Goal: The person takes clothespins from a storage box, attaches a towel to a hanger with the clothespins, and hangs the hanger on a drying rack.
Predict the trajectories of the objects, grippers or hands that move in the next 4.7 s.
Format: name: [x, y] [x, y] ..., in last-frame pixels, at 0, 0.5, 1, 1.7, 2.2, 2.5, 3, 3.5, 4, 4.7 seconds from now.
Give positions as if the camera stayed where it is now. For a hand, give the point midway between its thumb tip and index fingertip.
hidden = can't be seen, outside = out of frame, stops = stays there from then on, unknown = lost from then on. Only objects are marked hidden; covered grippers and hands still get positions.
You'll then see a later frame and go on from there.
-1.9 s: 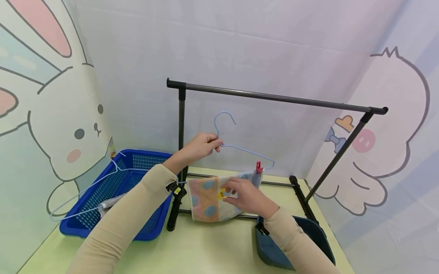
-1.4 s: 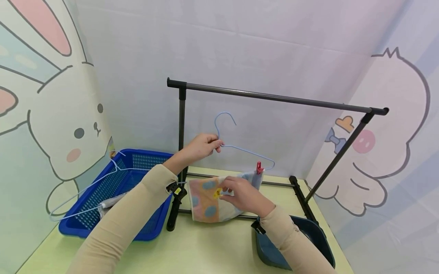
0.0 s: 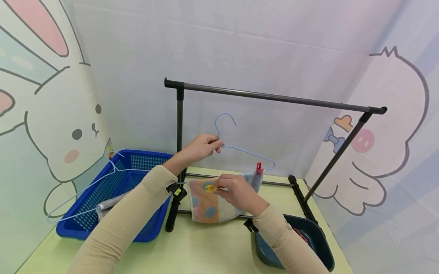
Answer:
yellow clothespin: [211, 188] [208, 186] [206, 185] [205, 183] [203, 182] [202, 181] [200, 181] stops
right hand: [213, 194] [211, 192] [208, 190] [206, 187] [204, 186] [202, 185] [201, 185] [199, 184] stops

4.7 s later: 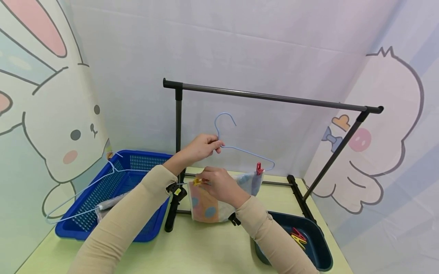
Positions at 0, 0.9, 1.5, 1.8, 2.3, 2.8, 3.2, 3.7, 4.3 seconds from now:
pastel polka-dot towel: [220, 203] [220, 204] [220, 203] [220, 202] [222, 198] [223, 197] [224, 198] [225, 198] [228, 198]
right hand: [195, 184] [194, 183] [200, 183] [206, 186] [225, 179] [242, 171] [254, 158] stops

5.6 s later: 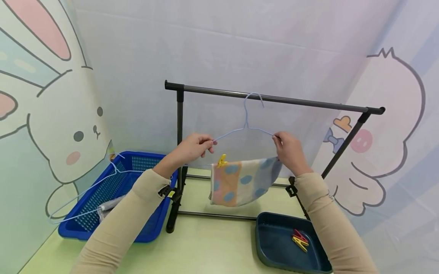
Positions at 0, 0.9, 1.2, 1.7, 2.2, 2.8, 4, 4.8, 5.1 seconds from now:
light blue wire hanger: [246, 127] [259, 116] [263, 118] [272, 123] [279, 127] [285, 128] [299, 129] stops
pastel polka-dot towel: [244, 181] [251, 173] [255, 174] [262, 175] [267, 177] [271, 177] [279, 176] [276, 178] [275, 177]
yellow clothespin: [222, 161] [234, 149] [238, 152] [250, 157] [256, 160] [264, 160] [276, 161] stops
left hand: [215, 144] [216, 138] [222, 140] [235, 146] [244, 151] [253, 153] [267, 154] stops
right hand: [275, 137] [286, 127] [289, 128] [296, 132] [300, 134] [304, 135] [315, 135] [308, 134] [309, 135]

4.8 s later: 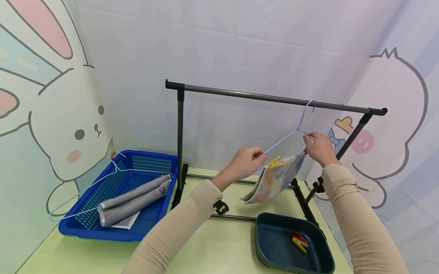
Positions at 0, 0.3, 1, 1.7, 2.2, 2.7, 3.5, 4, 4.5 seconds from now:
yellow clothespin: [276, 163] [277, 163] [285, 166] stops
red clothespin: [305, 151] [302, 144] [284, 135] stops
gray towel: [134, 201] [134, 201] [134, 201] [134, 201] [134, 201] [134, 201] [134, 201] [134, 201] [135, 192]
left hand: [268, 160] [267, 157] [227, 167] [186, 177] [163, 178] [146, 177] [129, 168] [118, 171] [113, 171]
right hand: [309, 135] [310, 136] [307, 162] [309, 192] [307, 205] [302, 213] [295, 232] [296, 241] [297, 244]

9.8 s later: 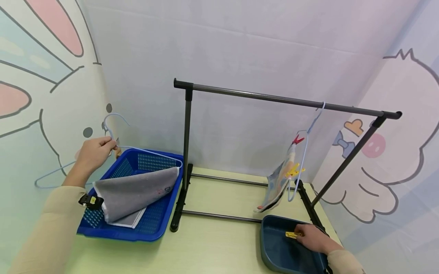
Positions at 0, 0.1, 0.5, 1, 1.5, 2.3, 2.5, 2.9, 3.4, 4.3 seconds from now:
light blue wire hanger: [113, 145] [113, 144] [112, 138] [115, 131] [117, 126] [123, 118] [127, 118] [137, 118] [147, 120] [161, 121]
gray towel: [137, 194] [137, 193] [137, 190] [138, 187] [139, 185] [142, 183] [145, 183] [150, 183] [156, 185] [160, 186]
yellow clothespin: [292, 235] [292, 235] [291, 236] [286, 234] [281, 236] [273, 237] [272, 238] [271, 235] [264, 234] [242, 221]
left hand: [111, 144] [111, 143] [111, 139] [112, 131] [115, 125] [121, 117] [125, 116] [136, 116] [146, 118] [160, 120]
right hand: [297, 241] [298, 241] [297, 241] [291, 240] [286, 241] [277, 242] [275, 240] [272, 235] [265, 235] [242, 222]

